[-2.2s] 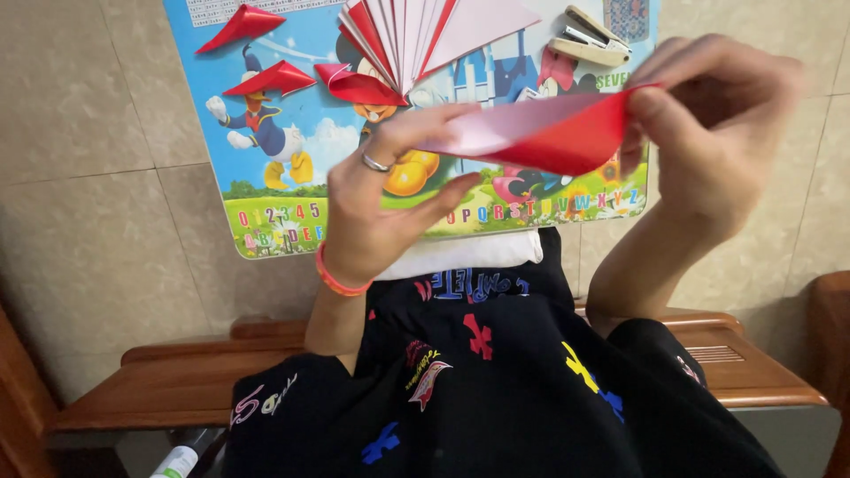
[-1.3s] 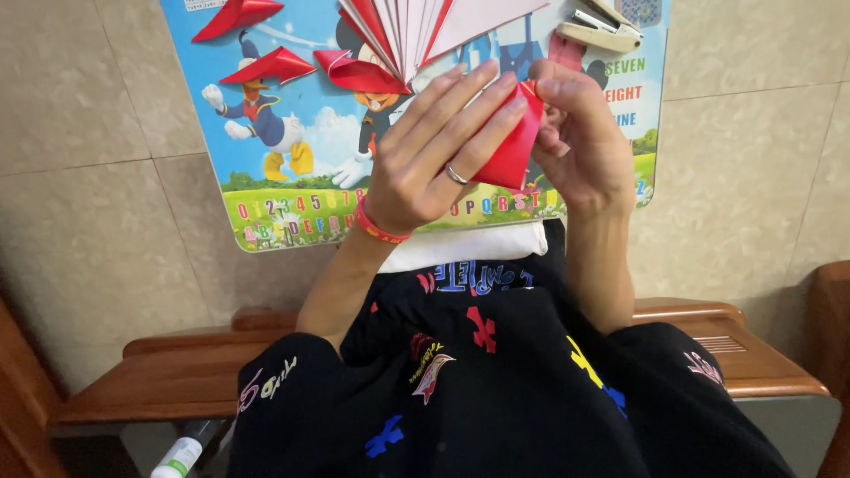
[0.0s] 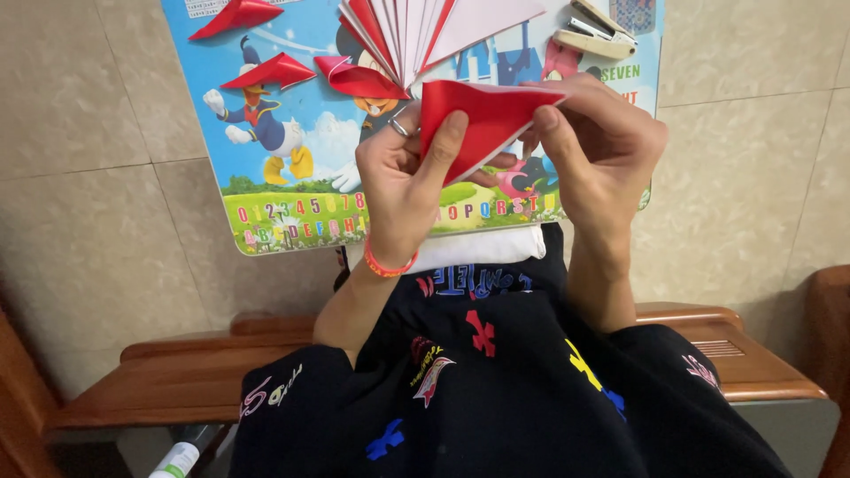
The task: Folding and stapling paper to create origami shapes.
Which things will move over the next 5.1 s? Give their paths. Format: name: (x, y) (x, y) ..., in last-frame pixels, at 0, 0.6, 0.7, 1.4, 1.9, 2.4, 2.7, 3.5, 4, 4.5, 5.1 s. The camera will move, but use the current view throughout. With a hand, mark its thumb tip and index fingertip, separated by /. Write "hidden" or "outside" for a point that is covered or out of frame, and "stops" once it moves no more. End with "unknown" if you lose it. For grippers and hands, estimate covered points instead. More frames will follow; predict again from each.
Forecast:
red and white folded paper: (478, 122) (490, 131) (488, 129) (495, 135) (493, 159) (486, 152) (490, 150) (484, 148) (483, 145) (480, 140) (475, 143)
left hand: (455, 120)/(475, 102) (469, 139)/(481, 123) (470, 141)/(481, 122) (481, 148)/(484, 126) (482, 178)/(504, 102) (494, 165)/(503, 135) (494, 165)/(503, 137) (496, 156)/(497, 120) (502, 155)/(488, 120) stops
right hand: (539, 110)/(536, 95) (550, 149)/(547, 99) (552, 139)/(566, 79) (536, 139)/(570, 96) (561, 122)/(576, 104) (555, 126)/(566, 108) (564, 127)/(590, 76) (552, 136)/(562, 116) (543, 145)/(551, 101) (543, 134)/(562, 100) (545, 122)/(560, 101)

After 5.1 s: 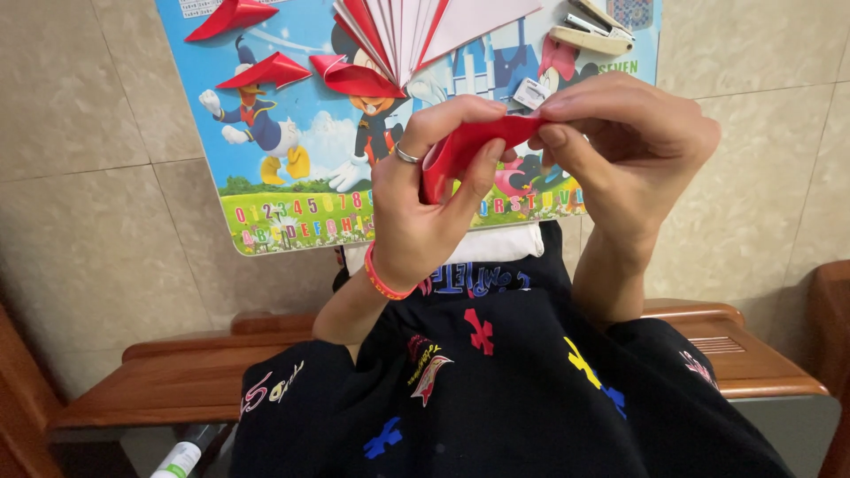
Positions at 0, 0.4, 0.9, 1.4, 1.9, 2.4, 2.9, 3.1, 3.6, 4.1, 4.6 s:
red and white folded paper: (471, 142) (471, 140) (462, 152) (471, 167) (466, 160) (466, 166) (465, 157) (465, 150) (469, 136) (472, 133) (475, 131)
left hand: (499, 150)/(485, 119) (495, 145)/(490, 119) (478, 152)/(489, 113) (487, 168)/(511, 154) (497, 165)/(503, 150) (498, 177)/(510, 157) (500, 169)/(507, 149) (500, 165)/(508, 144) (503, 154)/(513, 125) (505, 152)/(514, 124) (509, 152)/(520, 123)
right hand: (542, 121)/(556, 100) (543, 116)/(556, 97) (539, 136)/(544, 119) (529, 158)/(528, 146) (520, 162)/(517, 146) (525, 171)/(523, 155) (524, 162)/(522, 143) (526, 154)/(523, 134) (534, 138)/(531, 124) (541, 128)/(538, 110) (543, 128)/(541, 107)

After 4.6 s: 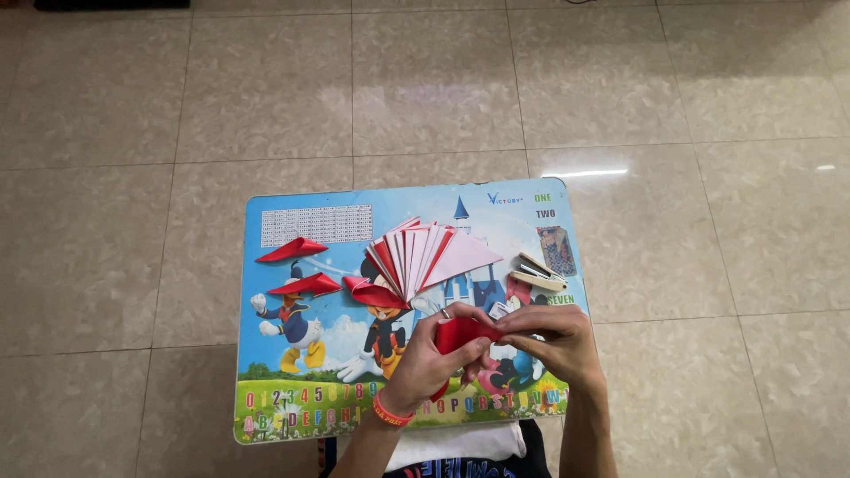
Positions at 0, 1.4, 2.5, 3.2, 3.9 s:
left hand: (485, 342)/(490, 326) (483, 330)/(488, 315) (438, 308)/(488, 305) (455, 315)/(462, 319) (464, 316)/(466, 314)
right hand: (505, 339)/(502, 323) (498, 329)/(493, 317) (513, 311)/(508, 311) (516, 315)/(514, 312) (479, 317)/(478, 312)

